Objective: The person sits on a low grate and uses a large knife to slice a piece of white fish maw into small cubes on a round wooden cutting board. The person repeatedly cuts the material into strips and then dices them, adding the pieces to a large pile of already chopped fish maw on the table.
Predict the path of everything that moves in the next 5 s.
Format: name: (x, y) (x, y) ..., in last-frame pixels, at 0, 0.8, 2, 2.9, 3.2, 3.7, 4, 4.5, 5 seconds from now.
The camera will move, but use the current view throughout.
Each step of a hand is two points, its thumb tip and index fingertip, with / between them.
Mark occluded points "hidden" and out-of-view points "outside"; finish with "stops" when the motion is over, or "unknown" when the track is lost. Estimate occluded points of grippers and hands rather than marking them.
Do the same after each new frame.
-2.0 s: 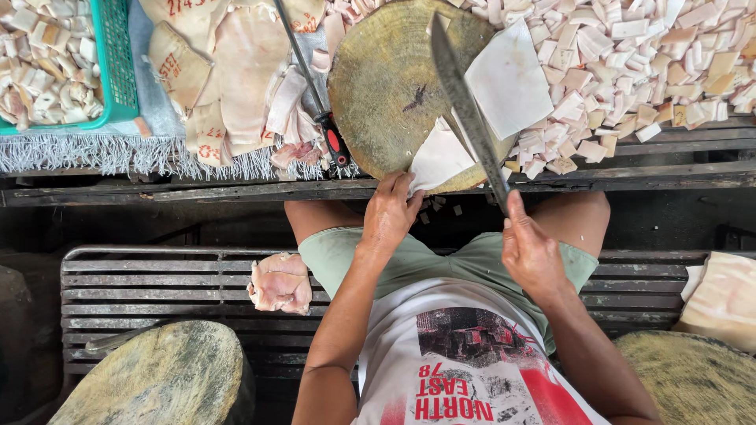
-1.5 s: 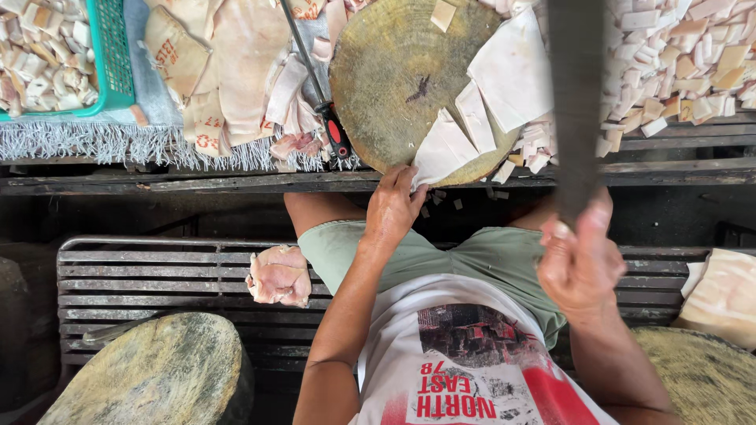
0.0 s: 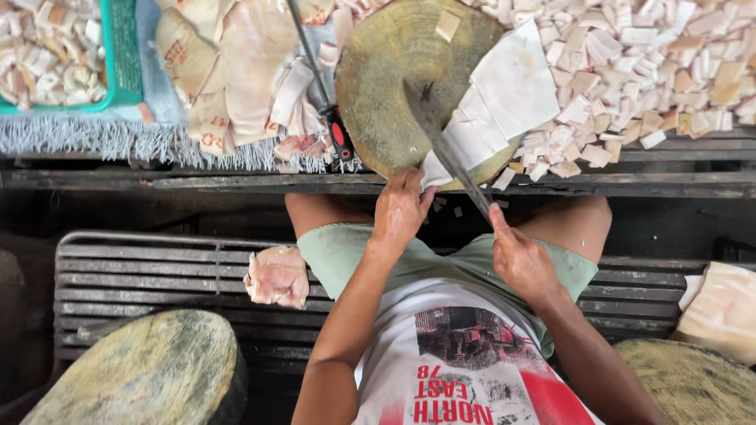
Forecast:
large knife with wooden handle: (455, 165) (447, 174) (436, 171) (551, 145) (635, 129) (603, 122) (557, 125) (491, 89) (518, 63)
broad white fish maw sheet: (515, 80) (515, 80) (515, 80) (515, 80) (544, 31) (532, 62) (528, 63) (537, 71) (537, 71)
tapered white fish maw piece: (463, 144) (467, 142) (464, 143) (500, 115) (486, 102) (456, 142) (479, 107) (455, 139) (440, 70)
white fish maw strip: (484, 118) (484, 118) (484, 118) hidden hidden hidden hidden (454, 67) (453, 35)
left hand: (434, 185)/(422, 168) (433, 193)/(435, 183) (417, 188)/(413, 180) (481, 132)/(479, 110) (596, 72)/(575, 18) (530, 131)/(498, 79) (506, 132)/(492, 95) (457, 160)/(446, 98) (465, 102)/(456, 50)
right hand: (500, 237)/(498, 198) (495, 244)/(490, 206) (491, 246)/(487, 210) (554, 206)/(571, 167) (611, 193)/(648, 154) (582, 191)/(613, 155) (546, 188)/(570, 151) (490, 141)/(507, 102) (501, 118)/(520, 80)

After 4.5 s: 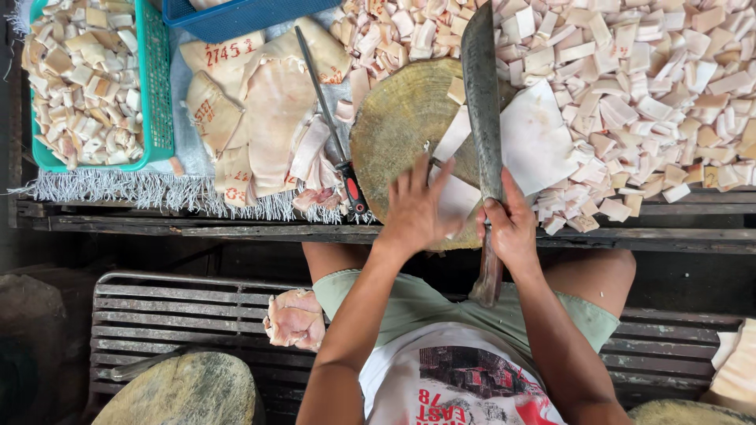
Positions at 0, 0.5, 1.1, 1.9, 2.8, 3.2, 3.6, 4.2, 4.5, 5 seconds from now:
large knife with wooden handle: (489, 153) (513, 132) (530, 133) (531, 185) (556, 170) (489, 200) (460, 205) (463, 215) (463, 200) (596, 177)
broad white fish maw sheet: (534, 139) (534, 139) (531, 138) (469, 188) (438, 210) (438, 209) (442, 208) (431, 215) (445, 207) (439, 205)
tapered white fish maw piece: (456, 198) (443, 133) (433, 105) stops
white fish maw strip: (454, 135) (454, 103) (449, 70) stops
left hand: (457, 220)/(446, 163) (466, 163)/(455, 118) (499, 115)/(487, 89) (448, 194)/(431, 175) (418, 215)/(397, 192) (428, 211)/(412, 192) (425, 209)/(406, 196) (417, 207)/(410, 196) (430, 213)/(407, 197) (421, 216)/(398, 200)
right hand: (490, 202)/(506, 165) (499, 182)/(517, 147) (513, 186)/(536, 151) (551, 253)/(560, 213) (522, 281)/(527, 257) (520, 287)/(523, 250) (501, 280)/(495, 246) (511, 285)/(504, 253) (504, 285)/(502, 251) (539, 293)/(563, 267)

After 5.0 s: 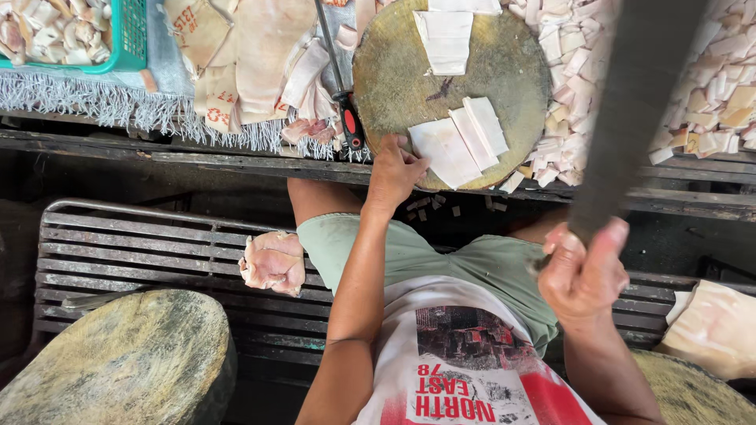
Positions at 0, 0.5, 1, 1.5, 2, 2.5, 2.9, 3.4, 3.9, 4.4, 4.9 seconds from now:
large knife with wooden handle: (626, 118) (478, 162) (522, 150) (474, 171) (502, 158) (556, 161) (539, 159) (538, 159) (529, 162) (556, 166) (548, 153)
broad white fish maw sheet: (449, 150) (461, 153) (472, 153) (476, 146) (499, 136) (502, 147) (498, 161) (494, 51) (464, 36) stops
white fish maw strip: hidden hidden hidden (474, 169) (495, 155) (494, 75) (465, 116) (465, 116) (465, 146) (504, 168) (514, 162)
left hand: (428, 160)/(405, 142) (438, 184)/(438, 138) (444, 161)/(443, 145) (444, 160)/(445, 150) (475, 161)/(475, 140) (464, 168)/(516, 125) (483, 166)/(499, 145) (487, 77)/(485, 52) (428, 144)/(444, 120) (468, 179)/(464, 165) (473, 184)/(478, 160)
right hand: (548, 237)/(579, 209) (504, 231)/(507, 194) (531, 223)/(545, 187) (527, 251)/(519, 215) (521, 216)/(525, 179) (550, 211)/(570, 177) (536, 205)/(551, 171) (533, 205)/(547, 173) (530, 206)/(540, 174) (553, 221)/(569, 182) (559, 229)/(575, 192)

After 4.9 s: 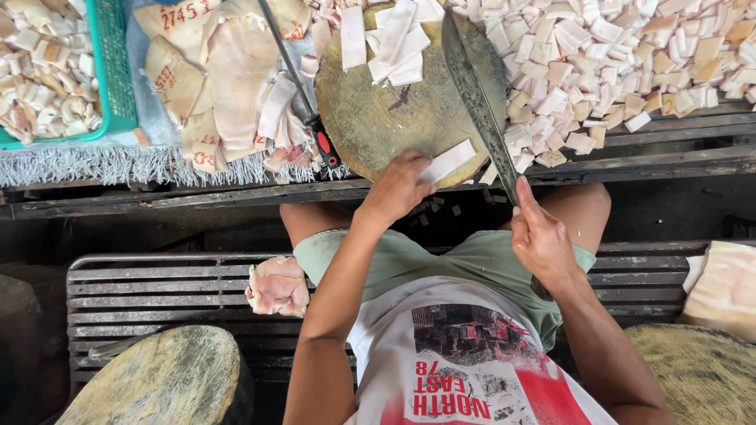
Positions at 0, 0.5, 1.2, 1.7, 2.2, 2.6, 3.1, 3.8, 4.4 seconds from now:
large knife with wooden handle: (495, 144) (471, 151) (496, 130) (486, 136) (468, 160) (462, 183) (495, 121) (499, 139) (476, 140)
white fish maw strip: (446, 163) (434, 171) (432, 169) (431, 174) (430, 179) hidden hidden hidden hidden
white fish maw strip: (353, 37) (353, 37) (353, 37) (353, 37) (353, 37) (353, 37) (354, 42) (449, 153) (435, 165)
left hand: (430, 187)/(431, 162) (405, 198)/(415, 180) (412, 195)/(421, 177) (415, 194)/(421, 178) (408, 186)/(415, 176) (351, 88)/(328, 71) (362, 63)/(334, 51) (419, 178)/(434, 163) (409, 193)/(422, 176)
right hand: (523, 217)/(527, 179) (509, 234)/(503, 193) (533, 227)/(541, 190) (526, 230)/(532, 196) (511, 241)/(513, 202) (528, 250)/(514, 221) (537, 193)/(531, 159) (527, 210)/(534, 170) (519, 229)/(519, 189)

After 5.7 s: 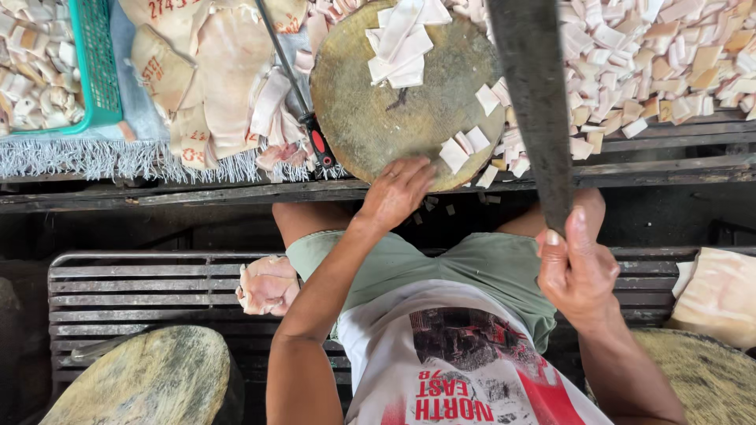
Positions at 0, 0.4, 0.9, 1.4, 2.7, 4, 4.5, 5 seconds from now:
large knife with wooden handle: (542, 124) (492, 129) (442, 170) (468, 150) (441, 160) (515, 124) (527, 130) (483, 148)
white fish maw strip: (454, 155) (439, 156) (417, 170) (433, 158) (434, 165) hidden hidden hidden
white fish maw strip: hidden hidden hidden hidden hidden (406, 29) (468, 150) (457, 156)
left hand: (431, 184)/(433, 161) (442, 171)/(432, 152) (418, 188)/(409, 172) (435, 174)/(419, 162) (397, 179)/(365, 162) (397, 57)/(397, 42) (438, 180)/(448, 162) (434, 186)/(433, 173)
right hand: (555, 232)/(578, 205) (525, 226)/(529, 188) (489, 248)/(484, 212) (507, 238)/(507, 200) (498, 245)/(488, 210) (548, 204)/(551, 169) (548, 207)/(559, 166) (525, 229)/(523, 190)

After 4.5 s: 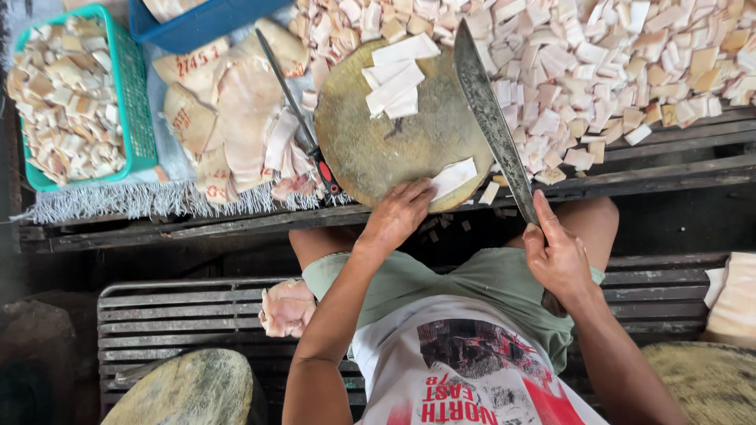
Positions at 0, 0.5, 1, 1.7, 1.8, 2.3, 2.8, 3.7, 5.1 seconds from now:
large knife with wooden handle: (507, 156) (467, 174) (456, 176) (478, 162) (521, 148) (477, 177) (492, 175) (521, 152) (445, 183)
white fish maw strip: (451, 178) (441, 184) (440, 185) (433, 194) (435, 191) (430, 200) hidden hidden hidden
white fish maw strip: (396, 87) (396, 87) (396, 87) (396, 87) (396, 87) (396, 87) (400, 97) (440, 190) (443, 190)
left hand: (426, 208)/(434, 191) (422, 214)/(420, 202) (426, 214)/(424, 204) (429, 210)/(425, 203) (431, 211)/(425, 204) (381, 179)/(380, 168) (389, 123)/(381, 93) (423, 204)/(422, 190) (427, 200)/(422, 194)
right hand: (535, 229)/(541, 189) (517, 251)/(509, 214) (509, 255)/(499, 218) (527, 255)/(528, 220) (535, 254)/(548, 224) (525, 267)/(527, 228) (544, 251)/(537, 216) (550, 241)/(557, 205) (504, 265)/(492, 227)

